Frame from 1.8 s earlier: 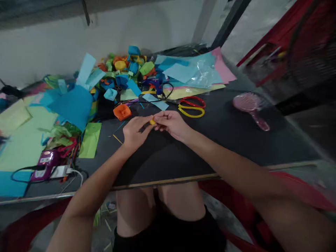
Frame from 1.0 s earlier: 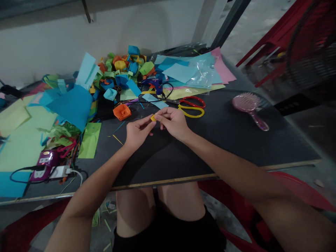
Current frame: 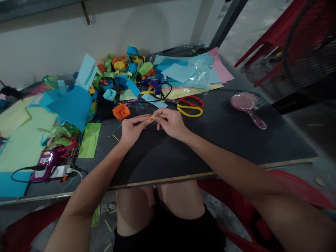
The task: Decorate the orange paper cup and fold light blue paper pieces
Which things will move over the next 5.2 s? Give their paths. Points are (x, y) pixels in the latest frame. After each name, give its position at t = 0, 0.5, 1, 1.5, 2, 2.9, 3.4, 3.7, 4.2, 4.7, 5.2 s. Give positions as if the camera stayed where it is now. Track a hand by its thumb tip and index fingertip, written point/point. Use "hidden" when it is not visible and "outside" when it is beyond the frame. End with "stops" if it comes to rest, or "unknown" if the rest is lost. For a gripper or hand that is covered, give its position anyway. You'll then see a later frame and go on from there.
left hand: (152, 120)/(151, 118) (153, 122)/(154, 114) (150, 120)/(152, 117) (149, 118)/(148, 116) (152, 121)/(150, 113) (150, 119)/(148, 116) (151, 121)/(148, 116) (152, 121)/(147, 112) (152, 122)/(139, 120) (154, 122)/(156, 120) (153, 120)/(154, 118)

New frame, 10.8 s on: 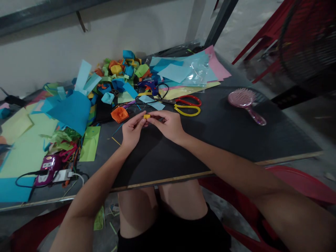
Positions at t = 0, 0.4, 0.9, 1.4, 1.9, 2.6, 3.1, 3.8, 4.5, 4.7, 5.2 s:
small folded yellow paper strip: (147, 116) (149, 121) (147, 123) (148, 124) (148, 121) (147, 118) (149, 120) (149, 121) (148, 121) (147, 121) (102, 108)
left hand: (147, 119)/(145, 112) (149, 121)/(149, 118) (148, 122)/(149, 120) (149, 120)/(148, 118) (147, 118)/(146, 116) (147, 120)/(147, 114) (148, 121)/(149, 116) (149, 123)/(149, 119) (150, 125)/(150, 118) (149, 124)/(149, 120) (102, 107)/(105, 105)
right hand: (148, 119)/(146, 116) (150, 117)/(148, 118) (151, 120)/(149, 122) (150, 120)/(146, 124) (150, 119)/(149, 118) (149, 119)/(148, 117) (150, 120)/(149, 121) (151, 122)/(151, 122) (148, 120)/(148, 124) (146, 120)/(146, 123) (130, 111)/(123, 114)

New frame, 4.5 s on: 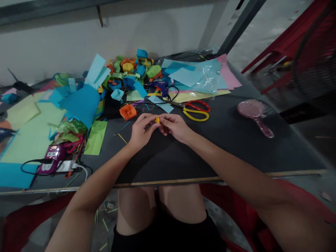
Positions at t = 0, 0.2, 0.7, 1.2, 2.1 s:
small folded yellow paper strip: (158, 120) (156, 120) (112, 102) (127, 105) (138, 110)
orange paper cup: (128, 112) (128, 112) (126, 113) (135, 114) (144, 120)
left hand: (159, 124)/(160, 117) (158, 124)/(158, 119) (112, 101)/(114, 100) (129, 106)/(129, 105) (139, 112)/(140, 110)
right hand: (158, 118)/(156, 123) (157, 119)/(154, 122) (139, 109)/(131, 111) (139, 118)/(139, 116) (149, 122)/(147, 116)

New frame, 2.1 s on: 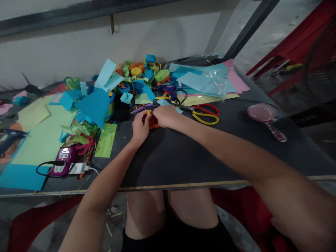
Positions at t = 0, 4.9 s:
orange paper cup: (154, 122) (164, 125)

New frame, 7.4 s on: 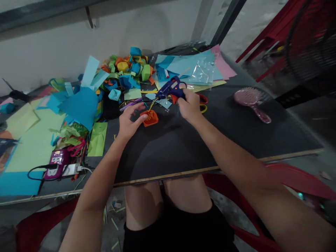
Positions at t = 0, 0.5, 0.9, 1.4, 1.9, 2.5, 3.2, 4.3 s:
dark blue hot glue gun: (171, 87) (171, 89) (171, 89) (167, 93) stops
left hand: (147, 115)/(143, 104) (147, 112)/(148, 115) (133, 108)/(131, 109) (144, 110)/(143, 110) (143, 111)/(144, 114) (139, 107)/(140, 108) (146, 111)/(145, 112) (142, 110)/(141, 115)

